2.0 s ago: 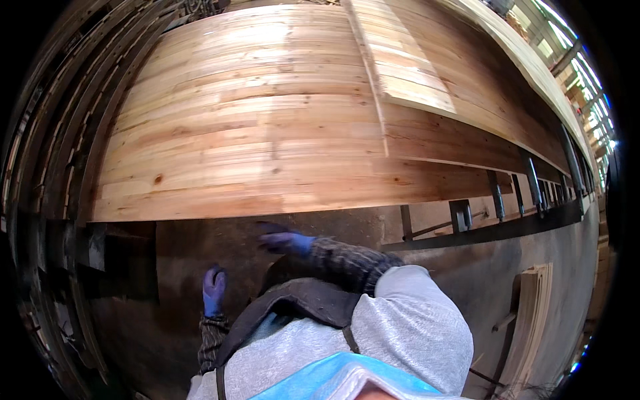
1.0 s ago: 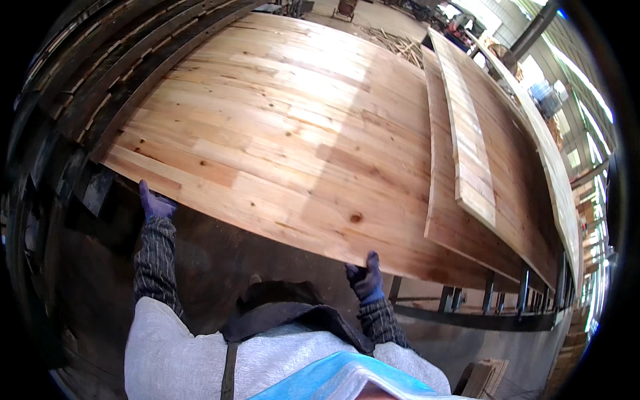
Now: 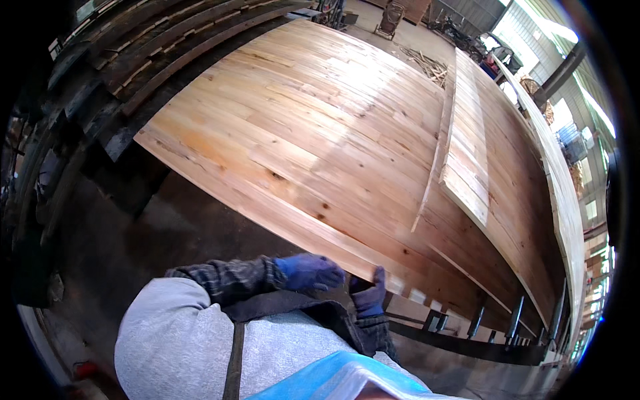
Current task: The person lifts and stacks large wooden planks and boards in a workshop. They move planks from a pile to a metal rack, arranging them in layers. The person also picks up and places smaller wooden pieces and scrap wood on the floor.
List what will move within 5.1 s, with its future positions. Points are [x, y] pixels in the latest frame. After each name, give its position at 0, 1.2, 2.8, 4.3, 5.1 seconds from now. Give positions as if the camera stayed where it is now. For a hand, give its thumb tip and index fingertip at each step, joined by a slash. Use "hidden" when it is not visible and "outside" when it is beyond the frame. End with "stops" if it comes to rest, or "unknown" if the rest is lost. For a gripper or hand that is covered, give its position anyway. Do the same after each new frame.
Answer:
large laminated wooden panel: [340, 170] [400, 228] [444, 279] [411, 246] hidden
left hand: [333, 265]/[341, 268] [357, 260]/[357, 264] [259, 224]/[252, 228] [178, 263]/[165, 251] [215, 259]/[210, 265]
right hand: [382, 267]/[372, 258] [384, 284]/[380, 272] [416, 262]/[411, 252] [267, 152]/[279, 146] [168, 57]/[167, 47]

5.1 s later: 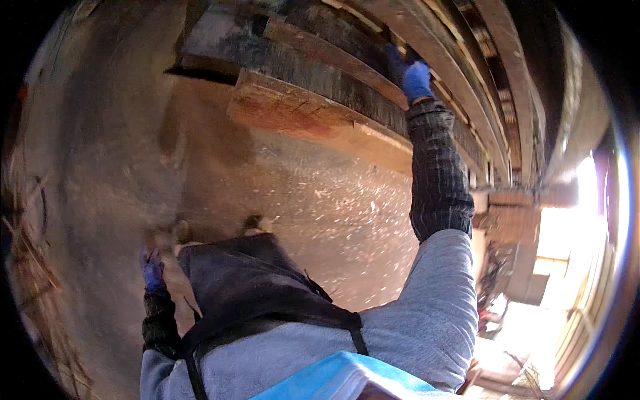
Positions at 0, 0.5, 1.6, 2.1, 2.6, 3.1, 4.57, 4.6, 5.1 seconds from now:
flat finger-jointed wooden plank: hidden hidden hidden [386, 99] [389, 71] [382, 108] [321, 205] [324, 218] [351, 313]
left hand: [153, 254]/[146, 245] [235, 296]/[225, 290] [234, 293]/[226, 287] [219, 311]/[212, 305] [221, 301]/[213, 293] [221, 297]/[212, 289] [324, 262]/[307, 254] [328, 263]/[311, 255] [345, 345]/[328, 353]
right hand: [385, 53]/[401, 41] [395, 38]/[397, 21] [385, 22]/[384, 11] [393, 139]/[401, 124] [409, 89]/[399, 78] [381, 139]/[389, 118] [390, 132]/[360, 135] [394, 149]/[359, 144] [364, 265]/[372, 246]

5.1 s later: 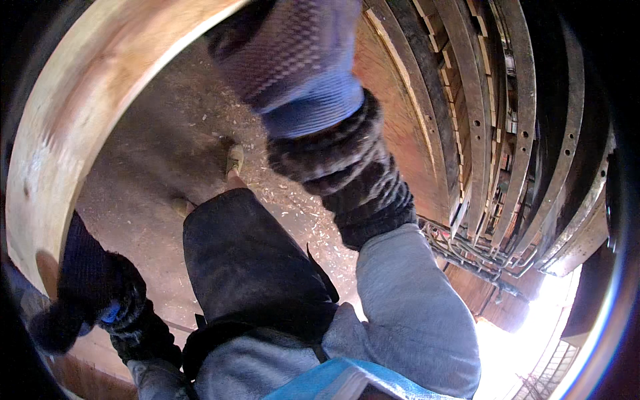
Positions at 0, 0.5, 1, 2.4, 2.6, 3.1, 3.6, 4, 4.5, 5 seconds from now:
flat finger-jointed wooden plank: [100, 75] outside outside hidden hidden hidden hidden hidden hidden hidden
left hand: [76, 253]/[21, 198] [321, 29]/outside [271, 60]/[256, 19] [201, 191]/[194, 181] [206, 183]/[199, 173] [179, 198]/[169, 186] [211, 170]/[205, 157] [182, 204]/[177, 191] [220, 226]/[212, 217] [303, 225]/[297, 216]
right hand: outside outside outside outside outside [480, 40]/[481, 40] [471, 21]/[474, 31] [459, 105]/[477, 95] [500, 137]/[499, 134] [497, 147]/[503, 137]

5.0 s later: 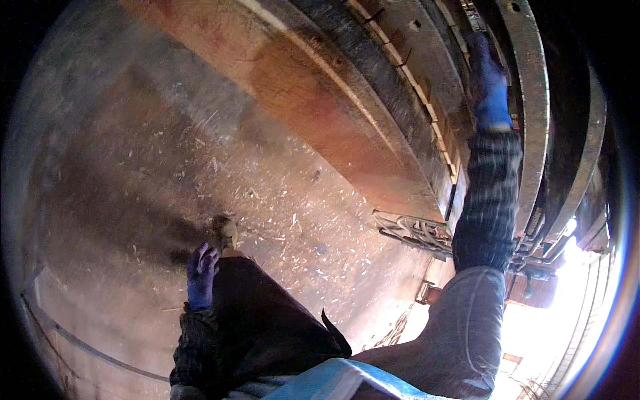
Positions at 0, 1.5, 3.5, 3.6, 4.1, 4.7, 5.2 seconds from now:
left hand: [210, 258]/[206, 246] [137, 282]/[134, 273] [115, 252]/[117, 244] [117, 248]/[119, 241] [122, 246]/[122, 237] [115, 251]/[115, 241] [115, 252]/[117, 245]
right hand: [466, 50]/[469, 33] outside outside outside outside outside outside

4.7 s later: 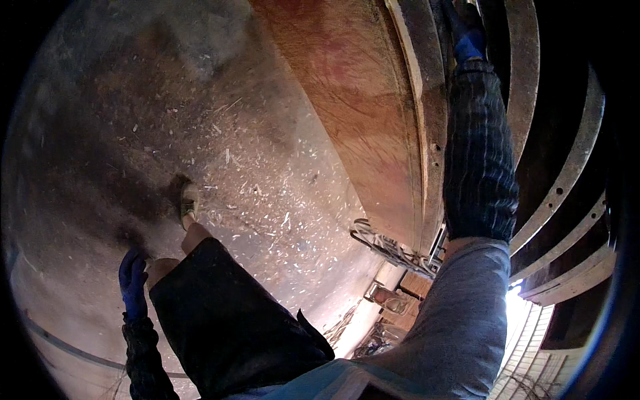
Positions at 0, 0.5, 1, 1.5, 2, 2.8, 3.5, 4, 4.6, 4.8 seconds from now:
narrow pale wooden strip: hidden outside [467, 72] [300, 118] [429, 11] hidden hidden hidden hidden hidden
left hand: [140, 267]/[134, 252] [136, 266]/[133, 253] [104, 294]/[102, 279] [107, 296]/[105, 281] [117, 273]/[116, 259] [143, 251]/[140, 237] [149, 252]/[144, 240] [149, 254]/[143, 243] [95, 249]/[97, 234] [83, 240]/[85, 225]
right hand: [443, 6]/[453, 2] [437, 6]/outside [446, 139]/[474, 103] [317, 305]/[352, 140] [430, 32]/[448, 23] [447, 14]/[451, 10] [452, 11]/[457, 4] [441, 22]/[444, 21] [289, 176]/[312, 139] [291, 237]/[312, 206]

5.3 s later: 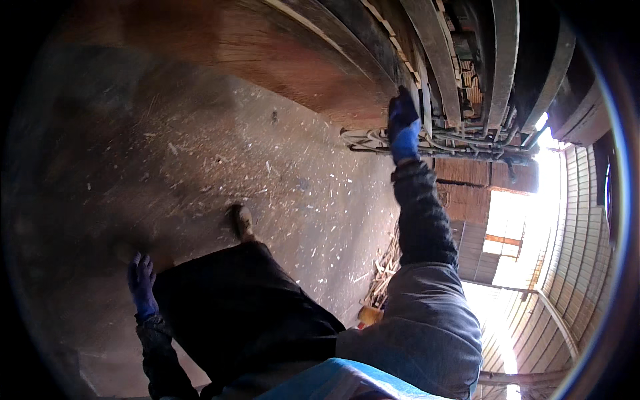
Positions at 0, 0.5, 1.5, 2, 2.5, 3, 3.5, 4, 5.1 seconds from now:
left hand: [141, 264]/[138, 254] [271, 238]/[266, 231] [206, 302]/[196, 293] [200, 307]/[191, 294] [189, 323]/[185, 315] [212, 298]/[212, 296] [210, 268]/[202, 262] [128, 324]/[120, 316] [121, 247]/[112, 233]
right hand: [393, 100]/[400, 88] [411, 67]/[412, 58] [344, 203]/[346, 188] [344, 218]/[341, 206] [436, 170]/[440, 152] [488, 53]/[486, 47] [484, 42]/[484, 36] unknown

